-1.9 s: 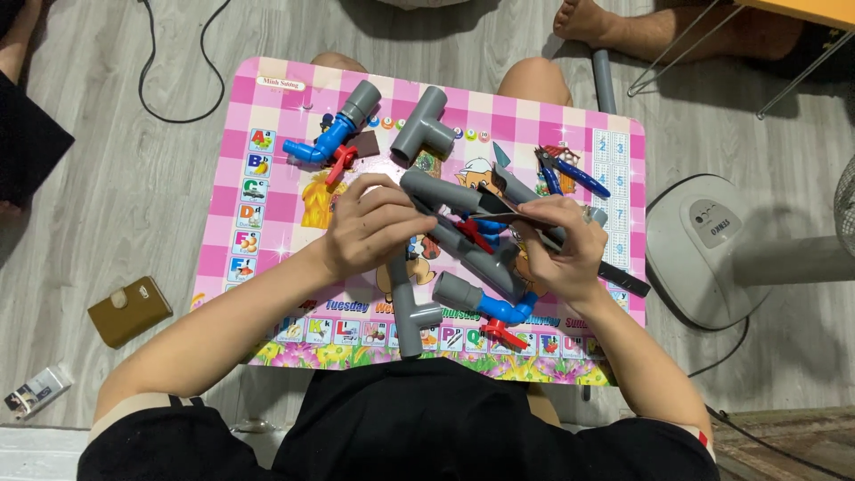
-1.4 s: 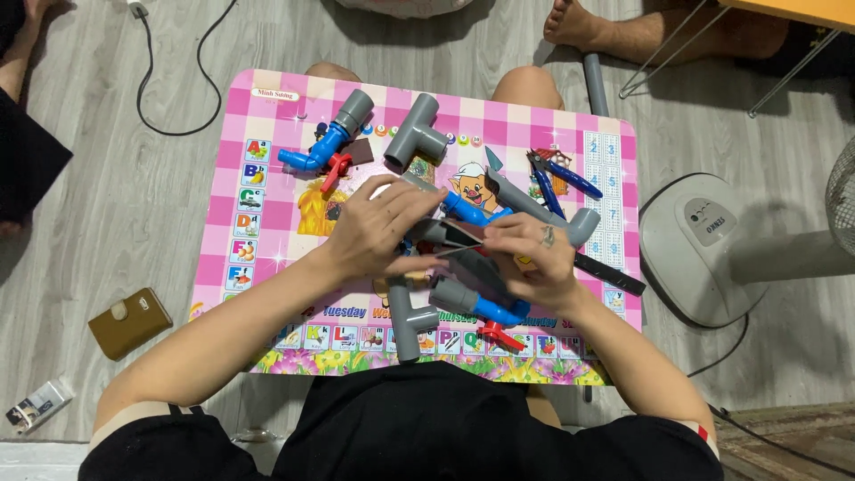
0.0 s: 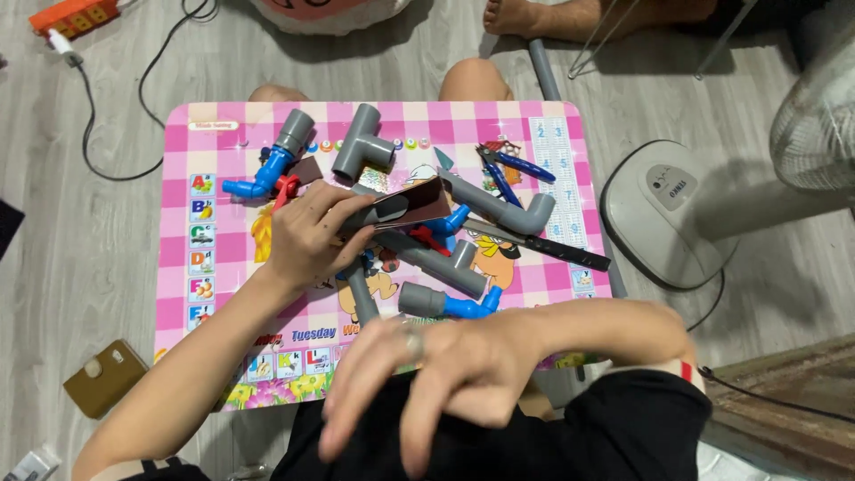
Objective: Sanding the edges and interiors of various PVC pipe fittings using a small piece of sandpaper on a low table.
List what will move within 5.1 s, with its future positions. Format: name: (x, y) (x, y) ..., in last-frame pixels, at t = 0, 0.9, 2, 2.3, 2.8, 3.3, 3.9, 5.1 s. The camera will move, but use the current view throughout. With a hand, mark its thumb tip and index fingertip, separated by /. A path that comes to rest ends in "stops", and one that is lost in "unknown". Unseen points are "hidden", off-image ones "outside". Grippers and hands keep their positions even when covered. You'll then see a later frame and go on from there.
folded brown sandpaper: (412, 207) (396, 211) (463, 210) (456, 210) (454, 211) (445, 213) (427, 214) (435, 214)
gray PVC pipe piece: (367, 211) (362, 220) (423, 204) (418, 206) (418, 208) (412, 211) stops
left hand: (370, 219)/(369, 197) (372, 228)/(370, 203) (419, 206)/(430, 185) (419, 209)/(433, 185) (422, 213)/(435, 183) (426, 214)/(433, 195) (427, 222)/(427, 193) (424, 220)/(425, 212)
right hand: (418, 398)/(411, 460) (395, 258)/(397, 227) (464, 209)/(461, 185) (450, 217)/(448, 191) (453, 211)/(449, 193) (445, 225)/(440, 193) (441, 218)/(426, 204) (439, 223)/(435, 218)

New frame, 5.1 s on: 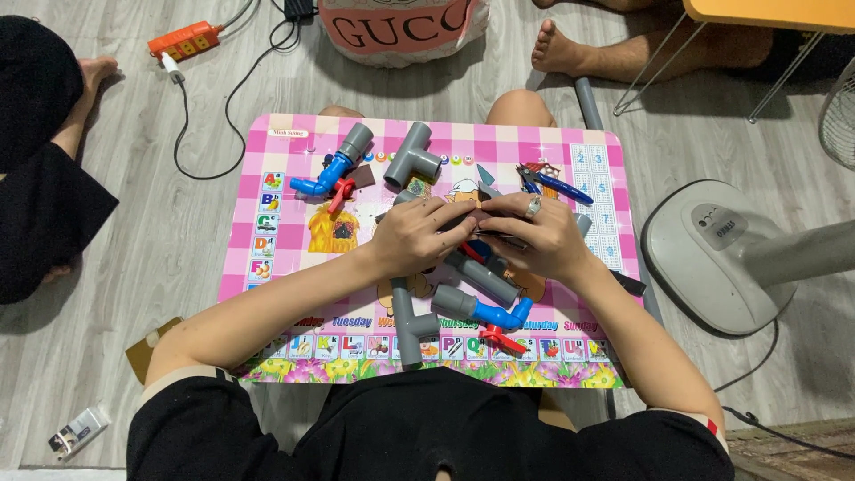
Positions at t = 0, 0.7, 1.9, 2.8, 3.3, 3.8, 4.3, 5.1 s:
right hand: (484, 230)/(481, 224) (483, 230)/(481, 224) (475, 233)/(478, 202) (484, 227)/(480, 227) (486, 230)/(473, 228) (491, 225)/(478, 223) (491, 227)/(489, 228) (481, 235)/(479, 222)

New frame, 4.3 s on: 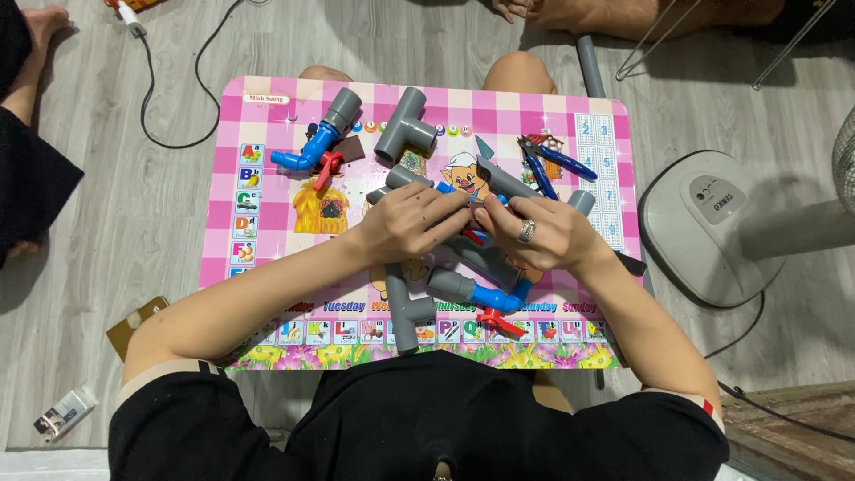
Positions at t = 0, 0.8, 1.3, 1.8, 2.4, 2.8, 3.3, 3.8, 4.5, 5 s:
left hand: (464, 217)/(469, 209) (468, 200)/(468, 199) (471, 208)/(471, 198) (473, 221)/(468, 201) stops
right hand: (493, 211)/(491, 212) (483, 219)/(481, 206) (486, 224)/(486, 204) stops

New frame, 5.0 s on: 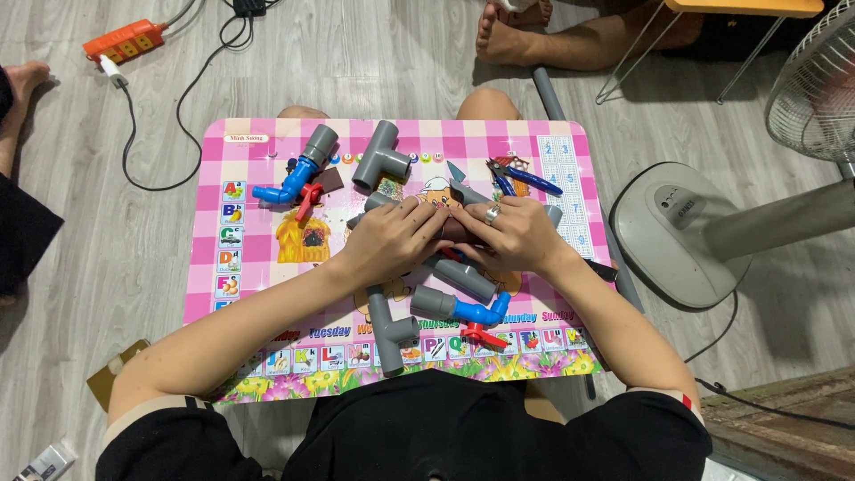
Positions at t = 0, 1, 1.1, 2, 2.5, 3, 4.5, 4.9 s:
folded brown sandpaper: (457, 228) (473, 202) (477, 197) (470, 215) (463, 218) (457, 222) stops
gray PVC pipe piece: (437, 227) (430, 206) (432, 206) (429, 212) (435, 216) (437, 221) stops
left hand: (448, 234)/(444, 208) (432, 216)/(447, 191) (430, 214)/(445, 192) (429, 206)/(435, 198) (441, 224)/(449, 211) (444, 223)/(447, 209) (447, 231)/(448, 207) (446, 231)/(447, 207)
right hand: (456, 239)/(456, 210) (473, 206)/(470, 187) (477, 200)/(475, 182) (462, 225)/(464, 189) (457, 223)/(457, 204) (458, 222)/(454, 202) (463, 225)/(456, 212) (461, 224)/(458, 212)

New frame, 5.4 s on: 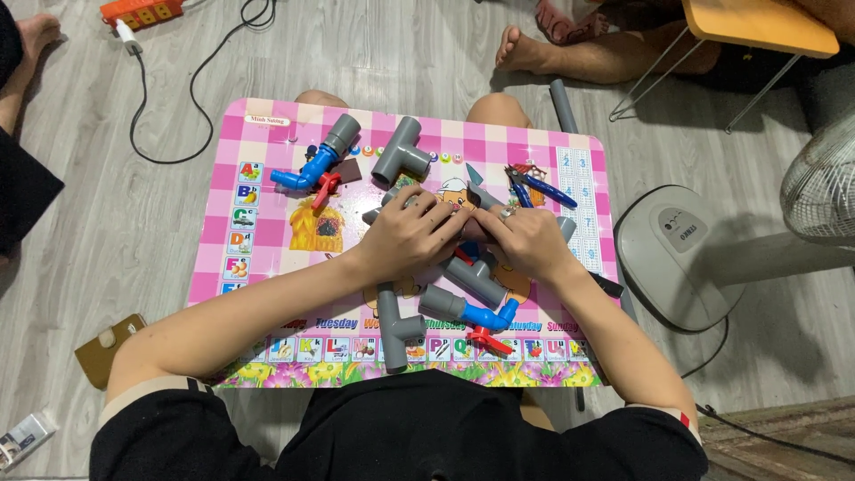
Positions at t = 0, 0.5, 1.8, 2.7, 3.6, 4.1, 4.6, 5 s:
right hand: (477, 226)/(476, 212) (476, 229)/(478, 213) (475, 226)/(480, 217) (476, 222)/(491, 228) (477, 234)/(472, 204) stops

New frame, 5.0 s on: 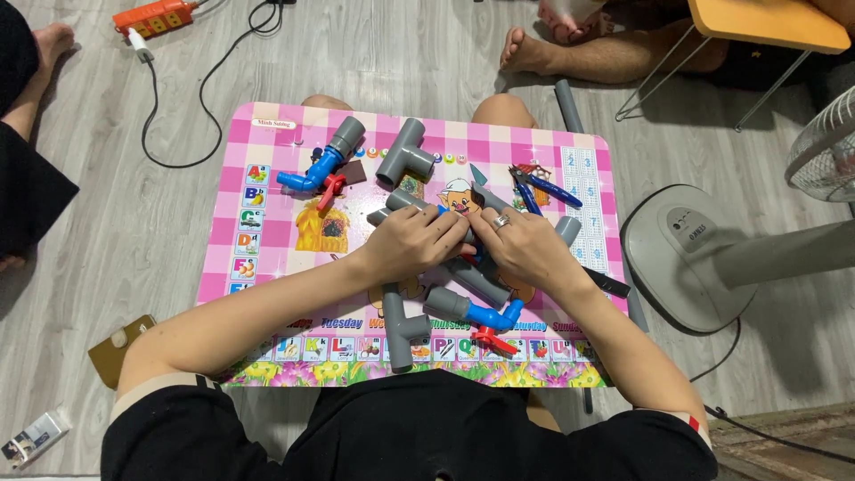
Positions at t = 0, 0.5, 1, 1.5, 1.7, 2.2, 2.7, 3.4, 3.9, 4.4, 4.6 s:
folded brown sandpaper: (472, 234) (473, 235) (471, 231) (477, 229) (478, 229) hidden hidden (514, 198) (506, 213) hidden hidden
gray PVC pipe piece: (453, 234) (454, 235) (454, 231) (460, 229) (462, 230) (475, 182) (482, 184) (489, 225) (471, 252) (456, 271) (455, 268)
left hand: (473, 241)/(463, 219) (474, 247)/(464, 222) (467, 235)/(461, 215) (469, 232)/(468, 220) (468, 236)/(471, 223) (462, 222)/(479, 212) (459, 210)/(469, 204) (452, 222)/(471, 208) (461, 248)/(464, 244) (472, 282)/(482, 271) (472, 288)/(484, 277)
right hand: (486, 224)/(472, 206) (489, 238)/(470, 209) (483, 231)/(467, 205) (480, 228)/(468, 207) (478, 224)/(467, 209) (514, 206)/(505, 189) (527, 196)/(518, 172) (523, 194)/(508, 162) (497, 213)/(477, 187) (480, 242)/(467, 227) (477, 237)/(478, 231)

